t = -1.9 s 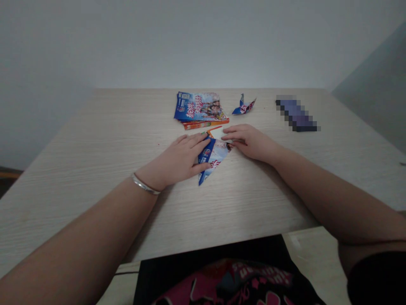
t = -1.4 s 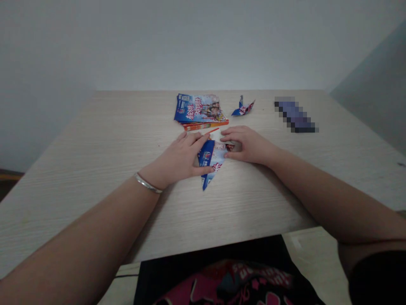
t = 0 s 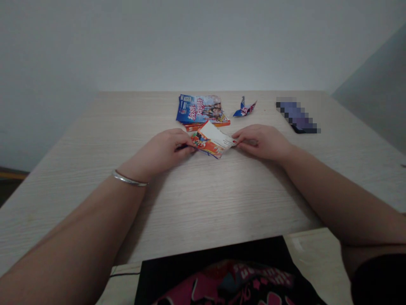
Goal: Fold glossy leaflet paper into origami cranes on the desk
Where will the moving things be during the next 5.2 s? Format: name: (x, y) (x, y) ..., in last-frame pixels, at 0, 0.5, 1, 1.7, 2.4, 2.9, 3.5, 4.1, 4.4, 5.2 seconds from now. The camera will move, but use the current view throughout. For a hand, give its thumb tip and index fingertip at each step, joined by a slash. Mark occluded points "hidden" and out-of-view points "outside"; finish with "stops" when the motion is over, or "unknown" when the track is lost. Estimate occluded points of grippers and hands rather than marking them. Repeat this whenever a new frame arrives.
partly folded blue and orange leaflet: (211, 141) (210, 150) (213, 139) (221, 136) (216, 141) (212, 139) (208, 147) (209, 145) (210, 144) (208, 135)
left hand: (195, 150)/(197, 151) (194, 154)/(198, 153) (197, 146)/(198, 134) (207, 151)/(209, 137) (208, 156)/(212, 147) (206, 155)/(215, 151) (207, 176)/(215, 162) (210, 174)/(216, 161) (211, 170)/(216, 156) (207, 152)/(209, 152)
right hand: (239, 146)/(235, 146) (230, 153)/(227, 156) (230, 141)/(238, 144) (230, 139)/(242, 109) (234, 143)/(233, 132) (233, 148)/(231, 150) (229, 155)/(226, 154) (224, 144)/(227, 123) (224, 142)/(226, 126) (218, 144)/(219, 125)

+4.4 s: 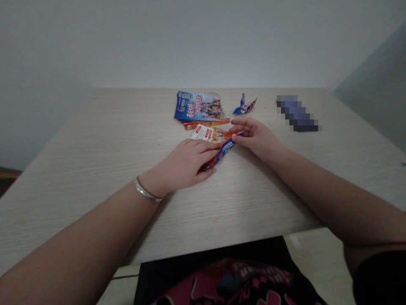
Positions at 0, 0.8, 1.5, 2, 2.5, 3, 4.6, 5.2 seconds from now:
partly folded blue and orange leaflet: (213, 143) (211, 134) (210, 138) (208, 139) (217, 126) (216, 136) (211, 143) (213, 139)
left hand: (215, 170)/(220, 155) (212, 151)/(213, 151) (214, 144)/(214, 139) (217, 143)/(208, 134) (208, 145)/(200, 125) (212, 159)/(219, 153) (208, 161)/(209, 149) (208, 151)/(200, 137)
right hand: (229, 140)/(230, 124) (222, 143)/(223, 123) (220, 141)/(214, 133) (214, 152)/(215, 141) (231, 130)/(232, 126) (230, 146)/(236, 103) (224, 154)/(218, 149) (221, 147)/(219, 143)

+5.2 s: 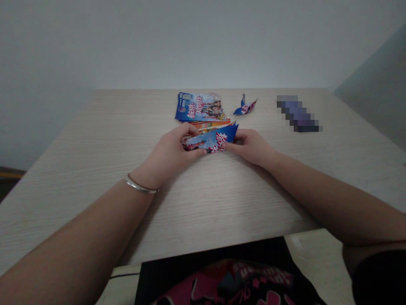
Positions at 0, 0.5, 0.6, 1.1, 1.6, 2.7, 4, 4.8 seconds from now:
partly folded blue and orange leaflet: (211, 139) (214, 139) (215, 140) (214, 143) (224, 120) (217, 140) (215, 140) (215, 136)
left hand: (207, 151)/(199, 137) (215, 147)/(215, 139) (214, 152)/(215, 147) (217, 155)/(218, 135) (210, 141)/(209, 118) (206, 141)/(208, 142) (206, 147)/(206, 147) (212, 147)/(210, 148)
right hand: (220, 147)/(218, 143) (224, 134)/(232, 125) (223, 136)/(229, 127) (222, 135)/(223, 129) (240, 122)/(234, 121) (224, 144)/(220, 136) (223, 146)/(225, 145) (216, 148)/(220, 149)

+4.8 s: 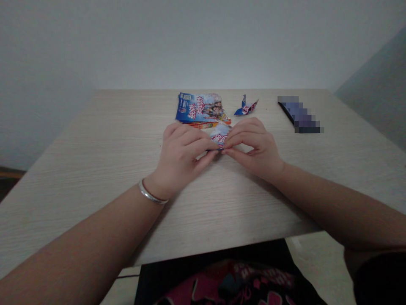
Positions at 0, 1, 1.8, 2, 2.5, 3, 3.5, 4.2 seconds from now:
partly folded blue and orange leaflet: (219, 138) (217, 138) (221, 142) (221, 142) (222, 143) (221, 141) (220, 138) (217, 150)
left hand: (216, 149)/(214, 150) (217, 148)/(212, 152) (210, 145)/(210, 148) (214, 148)/(212, 151) (215, 149)/(211, 154) (216, 149)/(211, 152) (211, 144)/(208, 148) (203, 139)/(204, 141)
right hand: (220, 150)/(224, 151) (224, 146)/(223, 149) (224, 147)/(224, 143) (224, 146)/(225, 148) (230, 149)/(229, 149) (229, 148)/(228, 148) (226, 147)/(224, 132) (222, 139)/(228, 128)

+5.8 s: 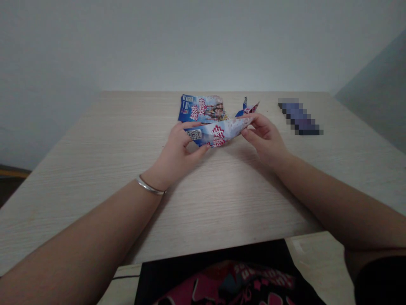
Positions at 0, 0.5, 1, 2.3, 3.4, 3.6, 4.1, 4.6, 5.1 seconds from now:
partly folded blue and orange leaflet: (219, 133) (217, 146) (214, 147) (214, 147) (213, 144) (214, 143) (208, 137) (204, 136) (204, 133)
left hand: (207, 146)/(208, 138) (205, 159)/(216, 159) (206, 163)/(211, 160) (207, 169)/(215, 168) (215, 167)/(215, 166) (214, 166)/(215, 163) (212, 155)/(211, 152) (210, 149)/(213, 128) (215, 149)/(217, 144)
right hand: (239, 131)/(237, 122) (223, 146)/(231, 134) (224, 146)/(225, 142) (221, 159)/(223, 161) (228, 142)/(230, 134) (227, 141)/(228, 131) (219, 142)/(221, 143) (222, 146)/(216, 146) (219, 148)/(216, 150)

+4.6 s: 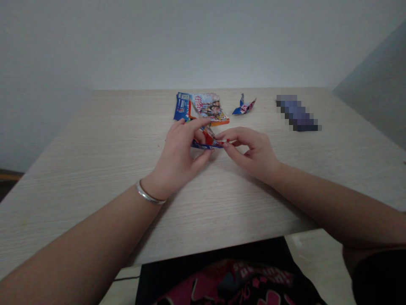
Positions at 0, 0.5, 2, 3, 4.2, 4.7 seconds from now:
partly folded blue and orange leaflet: (204, 135) (204, 132) (206, 130) (213, 134) stops
left hand: (211, 148)/(214, 127) (216, 149)/(217, 143) (213, 146)/(215, 145) (212, 148)/(212, 150) (210, 147)/(208, 147) (209, 147)/(205, 150)
right hand: (224, 145)/(217, 145) (220, 148)/(218, 150) (223, 145)/(219, 147) (216, 150)/(216, 141) (223, 145)/(221, 142) (219, 151)/(217, 147)

